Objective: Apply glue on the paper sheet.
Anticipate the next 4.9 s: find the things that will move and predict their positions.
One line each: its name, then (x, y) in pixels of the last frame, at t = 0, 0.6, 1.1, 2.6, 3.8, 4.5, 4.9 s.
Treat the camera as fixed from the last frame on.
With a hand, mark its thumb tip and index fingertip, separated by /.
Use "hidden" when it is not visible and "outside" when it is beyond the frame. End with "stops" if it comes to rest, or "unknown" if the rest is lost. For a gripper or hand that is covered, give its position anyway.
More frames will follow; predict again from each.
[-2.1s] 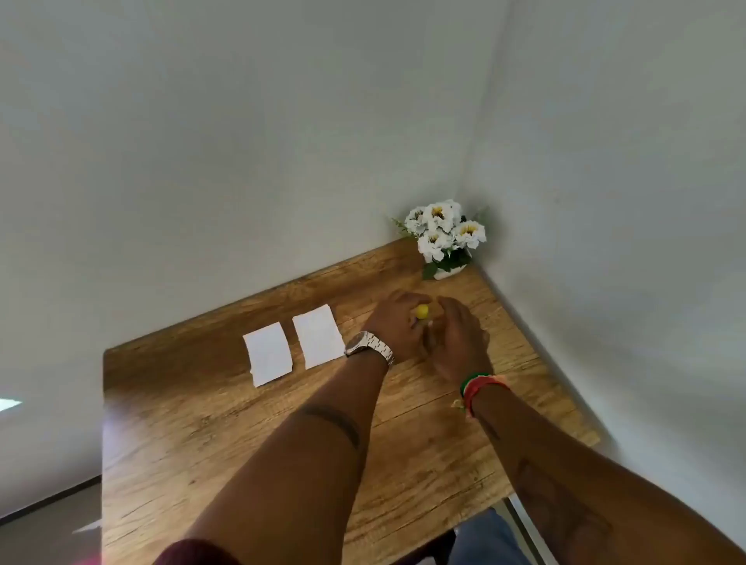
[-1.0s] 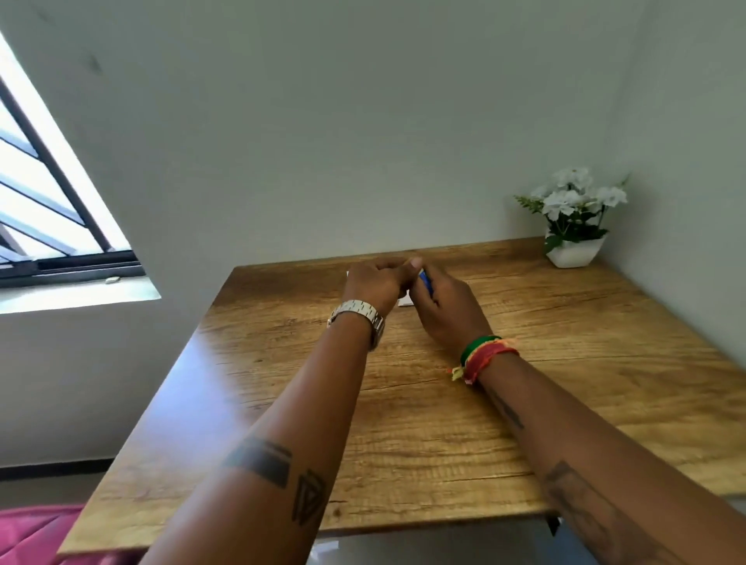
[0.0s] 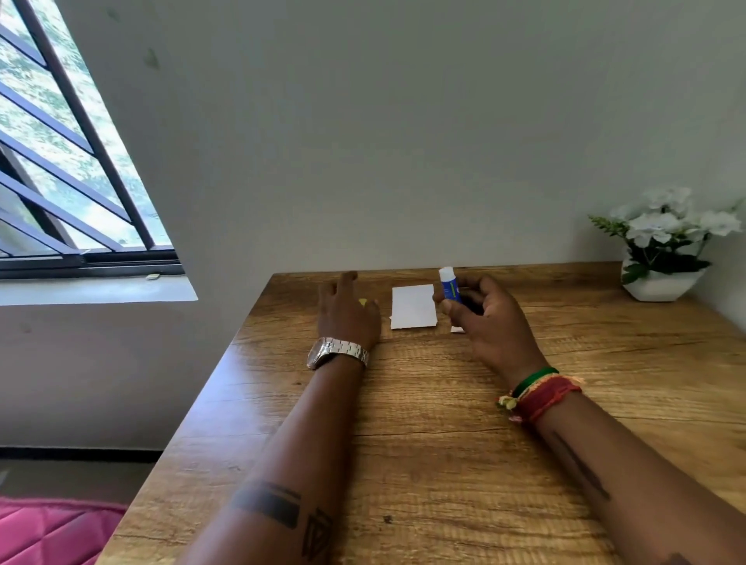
blue glue stick: (450, 288) (445, 292) (443, 290) (438, 296) (440, 295) (465, 277) (480, 300)
white paper sheet: (413, 306) (413, 306) (413, 306) (413, 306) (413, 306) (421, 324) (416, 347)
left hand: (370, 297)/(358, 274) (452, 294)/(444, 288) (454, 302)/(443, 293) (442, 295)/(436, 284) (444, 295)/(437, 285) (419, 324)/(424, 328) (429, 351)/(422, 334)
right hand: (445, 299)/(449, 278) (432, 317)/(446, 298) (436, 326)/(453, 302) (437, 321)/(430, 317) (432, 320)/(437, 314) (467, 289)/(463, 274) (482, 306)/(478, 302)

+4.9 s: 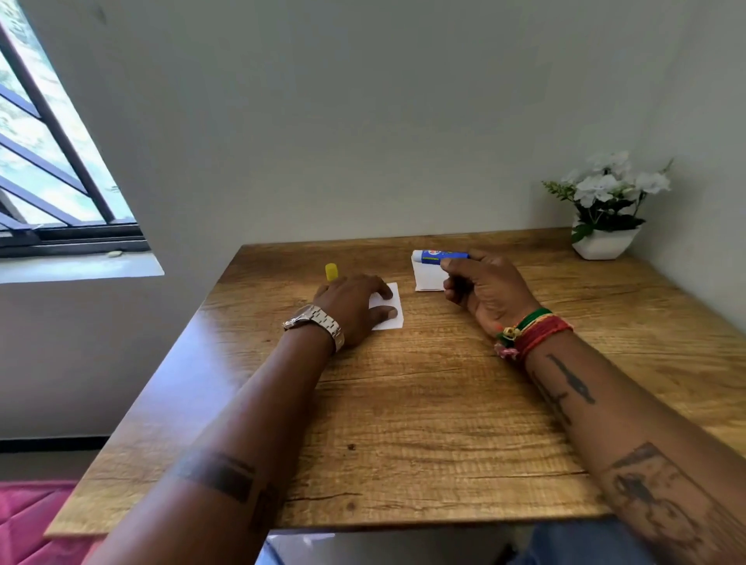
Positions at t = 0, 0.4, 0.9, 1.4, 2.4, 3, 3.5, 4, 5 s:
blue glue stick: (439, 256) (423, 269) (418, 275) (418, 279) (434, 300) (448, 270) (445, 273) (440, 275) (431, 292)
white paper sheet: (382, 306) (391, 313) (396, 314) (396, 314) (394, 312) (406, 309) (406, 303) (408, 311) (407, 314)
left hand: (393, 307)/(388, 293) (411, 319)/(398, 292) (403, 327)/(391, 287) (403, 326)/(391, 286) (402, 324)/(390, 286) (403, 297)/(400, 300) (407, 308)/(405, 297) (397, 306)/(416, 289) (403, 304)/(413, 289)
right hand: (441, 261)/(438, 258) (423, 275)/(417, 264) (420, 278)/(414, 268) (418, 285)/(411, 275) (433, 305)/(421, 299) (454, 269)/(440, 265) (447, 272)/(439, 268) (436, 279)/(436, 273) (420, 303)/(422, 292)

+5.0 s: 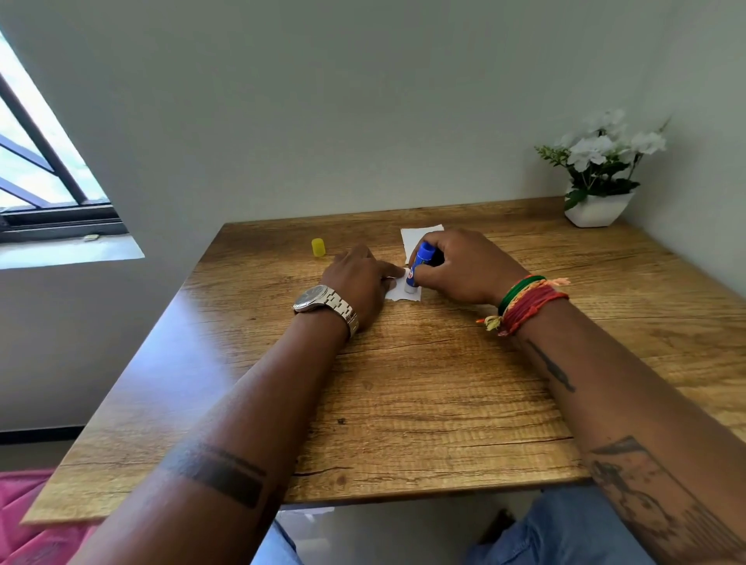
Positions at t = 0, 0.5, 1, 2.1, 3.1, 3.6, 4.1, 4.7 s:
blue glue stick: (421, 263) (437, 250) (437, 246) (426, 255) (418, 282) (438, 255) stops
white paper sheet: (397, 287) (395, 285) (394, 292) (398, 293) (398, 297) (397, 294) (408, 299) (409, 300)
left hand: (392, 277)/(403, 262) (385, 278)/(394, 265) (403, 285)/(387, 278) (403, 289)/(403, 271) (403, 288)/(400, 274) (407, 293)/(388, 278) (413, 284)/(407, 280) (415, 291)/(415, 279)
right hand: (410, 274)/(412, 264) (436, 245)/(427, 250) (438, 239)/(432, 242) (416, 264)/(419, 251) (405, 287)/(414, 286) (434, 247)/(429, 249) (430, 250)/(431, 248) (422, 270)/(428, 259)

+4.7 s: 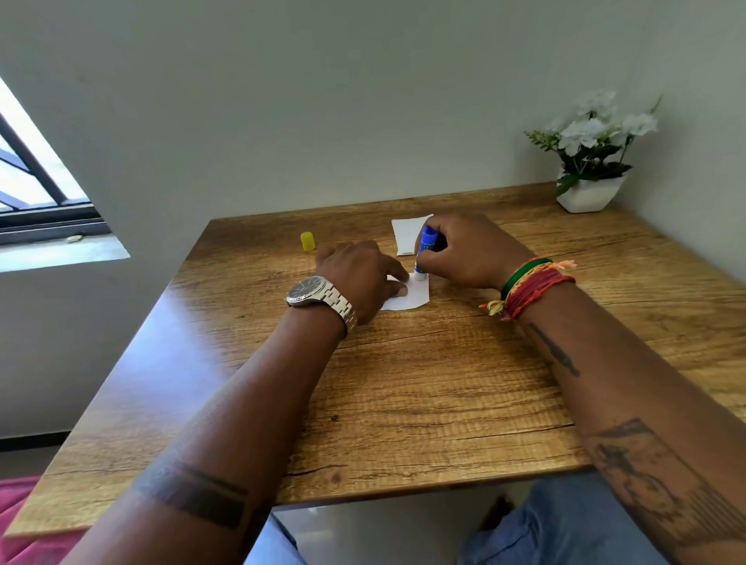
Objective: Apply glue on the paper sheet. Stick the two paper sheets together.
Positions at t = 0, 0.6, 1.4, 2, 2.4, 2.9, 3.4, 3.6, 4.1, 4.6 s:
blue glue stick: (425, 249) (420, 273) (434, 221) (413, 219) (365, 201) (341, 228) stops
left hand: (407, 283)/(406, 270) (403, 283)/(403, 270) (387, 257)/(385, 257) (315, 230)/(307, 219) (305, 233)/(300, 227) (309, 234)/(306, 231) (366, 234)/(362, 233) (377, 240)/(374, 238) stops
right hand: (413, 261)/(419, 249) (406, 273)/(413, 270) (437, 219)/(426, 219) (416, 222)/(411, 211) (362, 212)/(358, 200) (328, 240)/(342, 222) (408, 255)/(418, 224) (411, 251)/(412, 237) (429, 221)/(441, 232) (400, 238)/(424, 228)

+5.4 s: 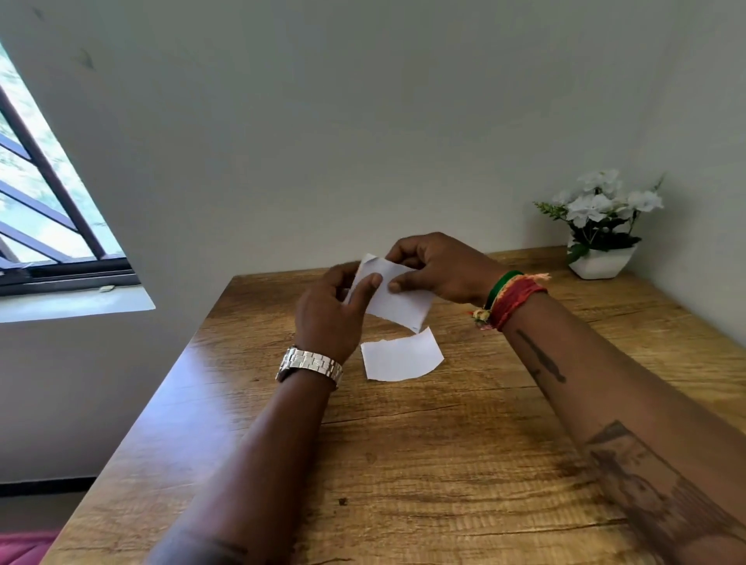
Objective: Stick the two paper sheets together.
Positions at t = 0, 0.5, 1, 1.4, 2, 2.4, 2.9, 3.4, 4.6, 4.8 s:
white paper sheet: (392, 292) (378, 299) (405, 342) (405, 353) (406, 356) stops
left hand: (372, 273)/(359, 263) (351, 285)/(350, 289) (367, 312)/(365, 318) (371, 315)/(366, 324) (371, 322)/(366, 336) (372, 331)/(365, 339) (372, 338)/(366, 341) (373, 343)/(356, 328) (388, 359)/(379, 334) (386, 358)/(371, 334)
right hand: (389, 284)/(384, 270) (406, 317)/(406, 303) (443, 343)/(433, 310) (448, 346)/(440, 335) (442, 345)/(439, 333) (439, 345)/(429, 338) (439, 345)/(429, 344) (445, 346)/(429, 345) (422, 350)/(422, 326) (428, 357)/(437, 325)

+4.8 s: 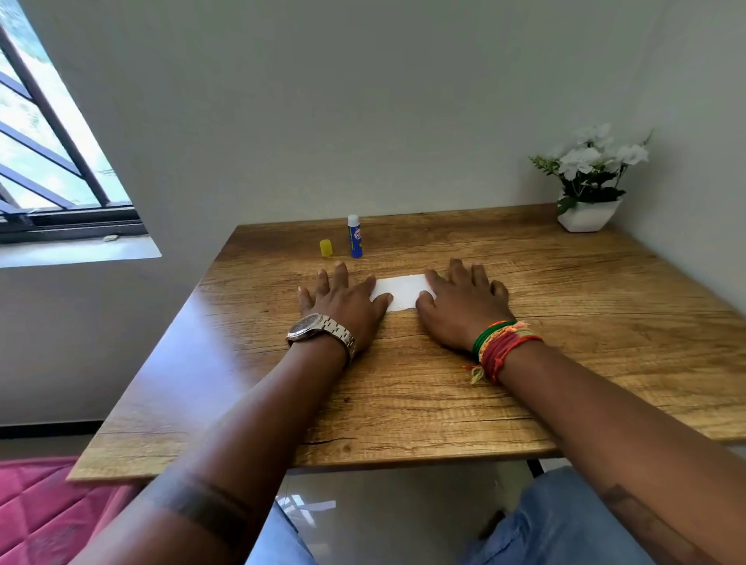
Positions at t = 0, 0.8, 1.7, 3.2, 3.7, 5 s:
white paper sheet: (402, 292) (422, 292) (401, 293) stops
left hand: (385, 294)/(371, 275) (400, 311)/(424, 273) (377, 293)/(377, 280) (369, 275)/(352, 262) (399, 284)/(360, 269) (375, 298)/(372, 279)
right hand: (423, 292)/(432, 268) (461, 294)/(432, 284) (417, 286)/(422, 285) (412, 283)/(414, 269) (402, 284)/(419, 264) (428, 286)/(433, 258)

